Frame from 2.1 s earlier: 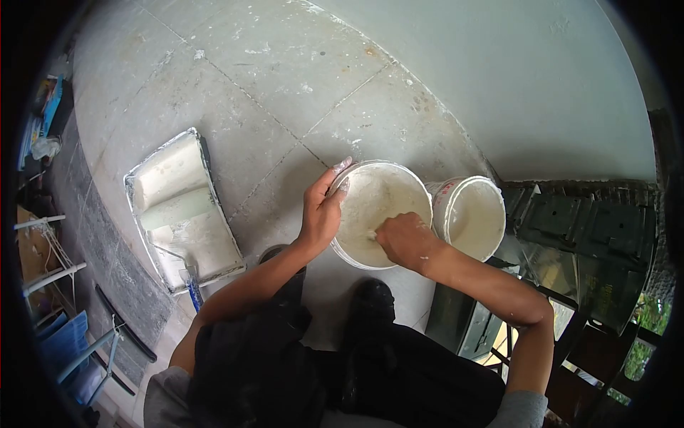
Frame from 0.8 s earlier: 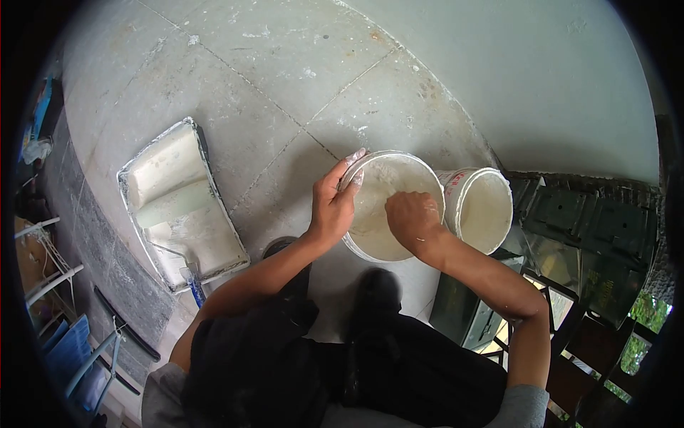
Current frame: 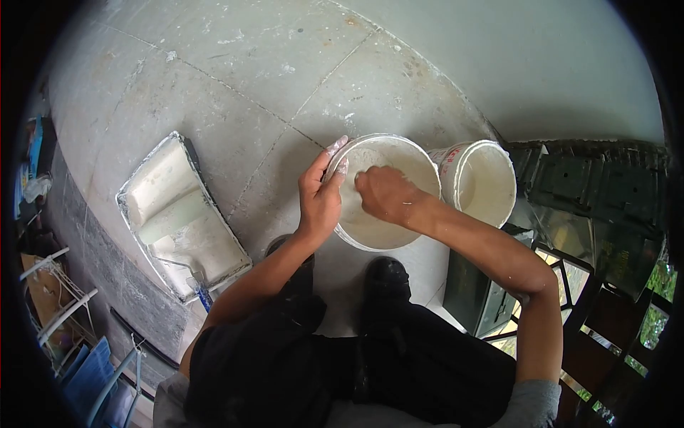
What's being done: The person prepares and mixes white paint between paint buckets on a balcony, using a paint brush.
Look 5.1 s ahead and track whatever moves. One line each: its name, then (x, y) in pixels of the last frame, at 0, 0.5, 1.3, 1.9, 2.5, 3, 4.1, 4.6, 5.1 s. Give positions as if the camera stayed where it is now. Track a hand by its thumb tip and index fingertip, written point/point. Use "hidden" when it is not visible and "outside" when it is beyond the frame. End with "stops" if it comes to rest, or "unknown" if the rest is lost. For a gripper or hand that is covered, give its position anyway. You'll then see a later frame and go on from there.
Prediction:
paint-covered brush: (360, 180) (356, 192) (378, 178) (380, 181) (372, 203) (366, 204) (404, 177) (391, 177) (365, 206)
right hand: (369, 196)/(369, 194) (367, 201)/(369, 196) (383, 193)/(383, 190) (389, 199)/(389, 197) (386, 213)/(383, 210) (383, 213)/(382, 209) (423, 188)/(425, 185) (404, 191)/(404, 187) (370, 209)/(376, 210)

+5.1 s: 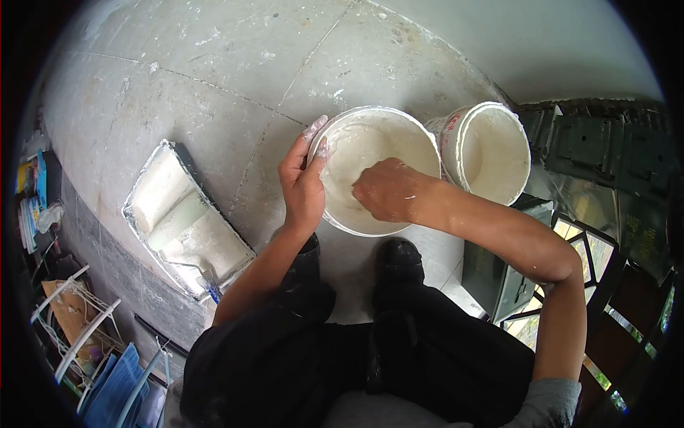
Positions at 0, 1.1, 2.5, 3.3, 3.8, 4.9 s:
paint-covered brush: (357, 188) (354, 189) (349, 185) (354, 143) (361, 189) (350, 180)
right hand: (363, 191)/(371, 191) (372, 188)/(376, 190) (365, 189)/(368, 189) (365, 166)/(366, 156) (370, 190)/(373, 187) (367, 193)/(370, 191)

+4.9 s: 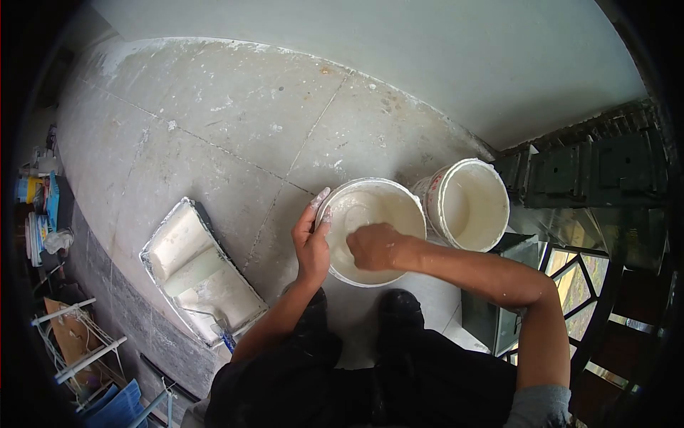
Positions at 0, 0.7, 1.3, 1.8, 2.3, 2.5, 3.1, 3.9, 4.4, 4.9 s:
paint-covered brush: (351, 240) (348, 239) (360, 239) (358, 206) (362, 251) (357, 207) (350, 211) (368, 208) (350, 247) (356, 220)
right hand: (365, 250)/(368, 249) (363, 247)/(366, 245) (370, 245)/(374, 245) (368, 228)/(368, 225) (370, 251)/(372, 250) (365, 232)/(369, 229) (362, 231)/(363, 231) (370, 235)/(374, 231) (366, 250)/(368, 249) (367, 238)/(369, 234)

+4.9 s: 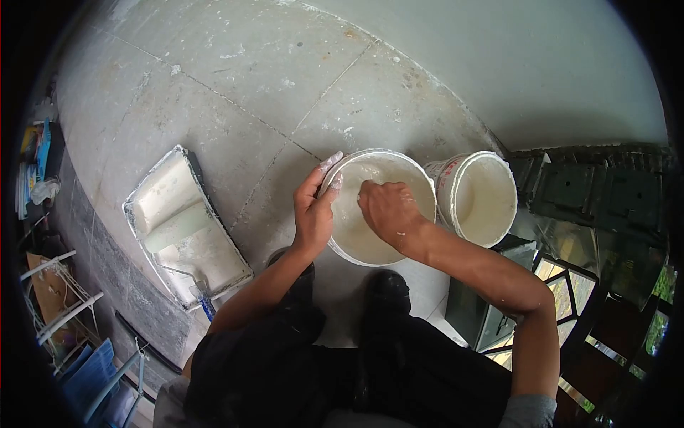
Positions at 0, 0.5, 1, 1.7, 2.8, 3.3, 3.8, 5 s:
paint-covered brush: (363, 192) (364, 217) (361, 184) (369, 178) (412, 195) (412, 194) (374, 230) (371, 226)
right hand: (373, 213)/(375, 209) (379, 229)/(377, 225) (372, 210)/(373, 210) (376, 201)/(378, 199) (446, 201)/(445, 197) (455, 204)/(452, 196) (392, 238)/(404, 233) (393, 239)/(390, 232)

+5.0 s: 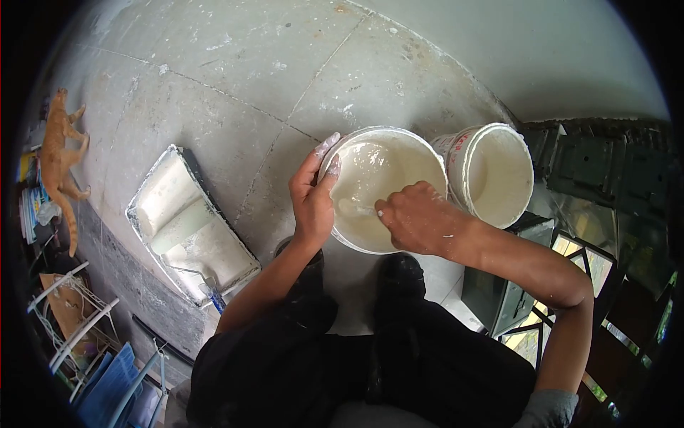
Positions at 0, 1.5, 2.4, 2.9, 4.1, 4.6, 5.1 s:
paint-covered brush: (376, 211) (382, 232) (380, 227) (388, 228) (383, 177) (404, 219) (396, 218)
right hand: (401, 225)/(398, 216) (413, 233)/(412, 221) (410, 232)/(393, 221) (410, 235)/(384, 222) (380, 168)/(386, 167) (407, 231)/(400, 213) (387, 228)/(387, 218)

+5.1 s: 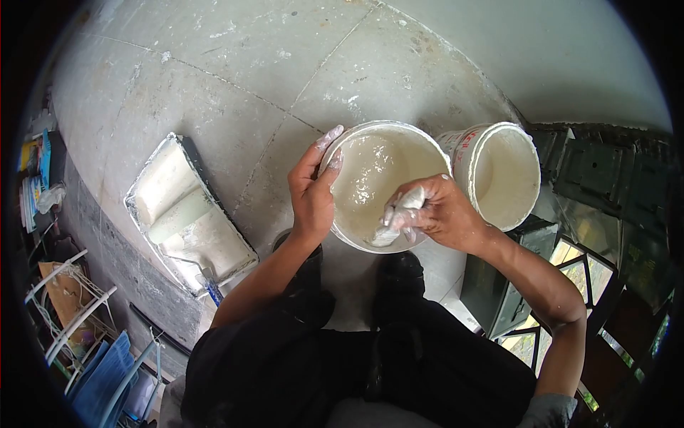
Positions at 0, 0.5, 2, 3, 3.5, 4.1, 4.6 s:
paint-covered brush: (399, 216) (375, 207) (406, 223) (390, 213) (429, 193) (444, 188) (449, 193)
right hand: (389, 227)/(389, 216) (355, 200)/(366, 208) (400, 217)/(405, 222) (371, 204)/(381, 213) (438, 208)/(429, 192) (484, 197)/(491, 179) (497, 220)/(495, 203)

